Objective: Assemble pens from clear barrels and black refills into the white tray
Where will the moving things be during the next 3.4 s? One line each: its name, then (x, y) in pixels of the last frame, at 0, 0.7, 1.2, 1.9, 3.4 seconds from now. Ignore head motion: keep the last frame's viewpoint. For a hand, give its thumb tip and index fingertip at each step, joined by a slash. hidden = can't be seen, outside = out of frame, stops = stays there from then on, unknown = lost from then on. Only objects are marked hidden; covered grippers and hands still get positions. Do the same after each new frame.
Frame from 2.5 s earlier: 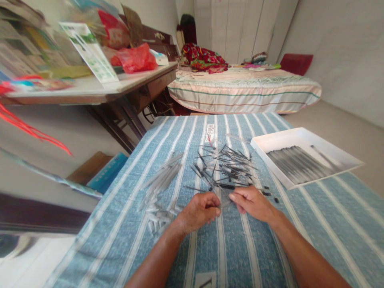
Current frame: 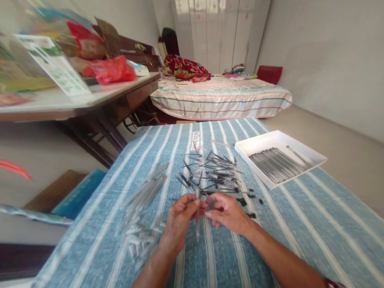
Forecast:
clear pen barrel: (198, 214) (206, 214) (226, 203) (224, 204) (223, 200)
translucent pen cap: hidden hidden hidden (194, 211) (205, 209)
left hand: (202, 200)/(200, 201) (210, 208)/(208, 206) (161, 231)/(164, 232) (191, 217)/(193, 218) (203, 208)/(203, 216)
right hand: (206, 214)/(207, 207) (202, 224)/(204, 225) (213, 207)/(216, 206) (216, 205)/(217, 206) (217, 200)/(215, 202)

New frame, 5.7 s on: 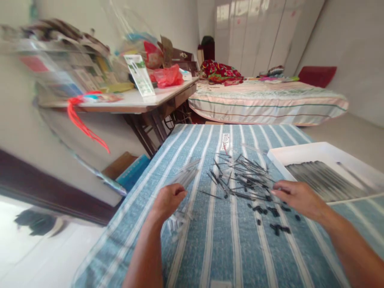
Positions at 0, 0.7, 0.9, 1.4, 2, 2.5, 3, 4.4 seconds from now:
clear pen barrel: hidden hidden hidden hidden hidden hidden (227, 199) (237, 203)
thin black pen refill: (211, 194) (211, 194) (211, 194) (211, 194) (211, 194) (216, 198) (231, 197) hidden
right hand: (273, 190)/(276, 195) (243, 201)/(243, 206) (242, 202)/(242, 208) (243, 200)/(242, 205) (245, 196)/(244, 201) (245, 197)/(244, 202) (237, 199)/(237, 205) (254, 185)/(255, 193)

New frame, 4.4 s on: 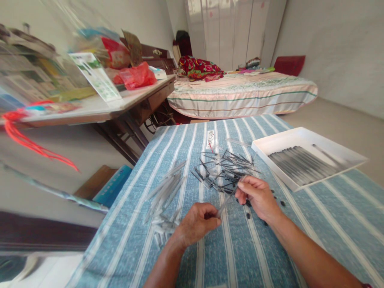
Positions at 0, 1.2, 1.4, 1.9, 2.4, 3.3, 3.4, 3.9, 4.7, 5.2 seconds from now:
small black end plug: (238, 186) (236, 188) (236, 189) (233, 193) (233, 193) hidden hidden hidden hidden hidden
left hand: (221, 223)/(218, 225) (223, 218)/(221, 221) (226, 221)/(222, 224) (226, 223)/(222, 226) (223, 222)/(222, 228) (222, 225)/(223, 233) (222, 225)/(224, 234) (223, 225)/(220, 228) stops
right hand: (238, 184)/(240, 192) (238, 188)/(236, 189) (239, 189)/(235, 187) (234, 193)/(232, 193) (235, 195)/(232, 194) (236, 201)/(238, 205) (236, 202)/(238, 205) (234, 199)/(243, 210) (234, 196)/(242, 206) (234, 198)/(240, 205)

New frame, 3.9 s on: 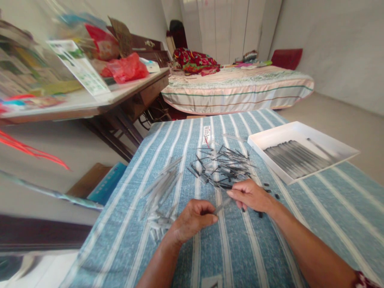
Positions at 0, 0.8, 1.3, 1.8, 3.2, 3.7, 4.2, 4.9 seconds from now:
clear pen barrel: (223, 206) (222, 204) (222, 205) (222, 204) (222, 201) (225, 202) (229, 196) (232, 188)
left hand: (217, 219)/(215, 222) (218, 219)/(214, 221) (219, 218)/(215, 221) (219, 217)/(214, 221) (219, 208)/(218, 218) (218, 212)/(219, 218) (167, 214)/(167, 217) (205, 210)/(204, 212)
right hand: (228, 194)/(238, 204) (229, 191)/(236, 200) (228, 193)/(235, 199) (228, 193)/(234, 199) (225, 195)/(229, 197) (221, 206)/(221, 203) (226, 194)/(227, 193) (230, 187)/(230, 186)

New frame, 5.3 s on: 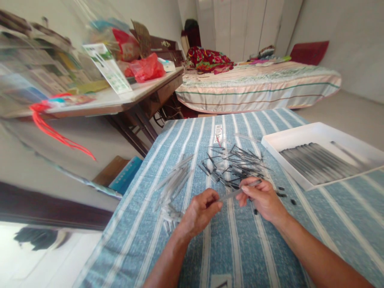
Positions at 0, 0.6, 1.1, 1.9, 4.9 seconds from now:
clear pen barrel: (241, 190) (240, 190) (236, 188) (272, 158) hidden
translucent pen cap: (221, 200) (224, 199) (223, 195) (265, 173) hidden
left hand: (222, 204)/(220, 206) (224, 203)/(221, 206) (225, 199)/(221, 203) (227, 196)/(224, 196) (184, 187)/(185, 185)
right hand: (242, 188)/(240, 187) (243, 188)/(242, 188) (243, 184)/(240, 185) (263, 163)/(265, 165) (307, 146)/(304, 149)

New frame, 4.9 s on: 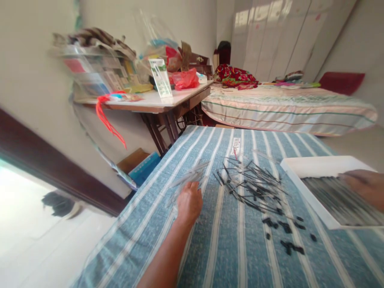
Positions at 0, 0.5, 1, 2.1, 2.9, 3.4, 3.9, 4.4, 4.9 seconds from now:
clear pen barrel: hidden (198, 180) (220, 190) (230, 198) (223, 196) (224, 196) (228, 202) (226, 199) (237, 208)
thin black pen refill: hidden hidden hidden hidden hidden hidden (241, 204) (237, 206) (231, 209)
small black end plug: hidden hidden hidden (253, 216) (253, 216) (253, 216) (253, 216) (252, 214) (256, 207)
left hand: (199, 189)/(200, 187) (201, 190)/(200, 192) (219, 196)/(219, 196) (233, 207)/(230, 209) (221, 200)/(224, 200) (222, 203)/(224, 205) (227, 210)/(229, 212) (229, 203)/(228, 202) (239, 215)/(240, 217)
right hand: (338, 178)/(333, 180) (265, 204)/(263, 208) (271, 222)/(267, 223) (257, 204)/(257, 207) (261, 201)/(257, 200) (265, 203)/(258, 203) (259, 205)/(252, 203) (255, 217)/(254, 222) (257, 212)/(258, 210)

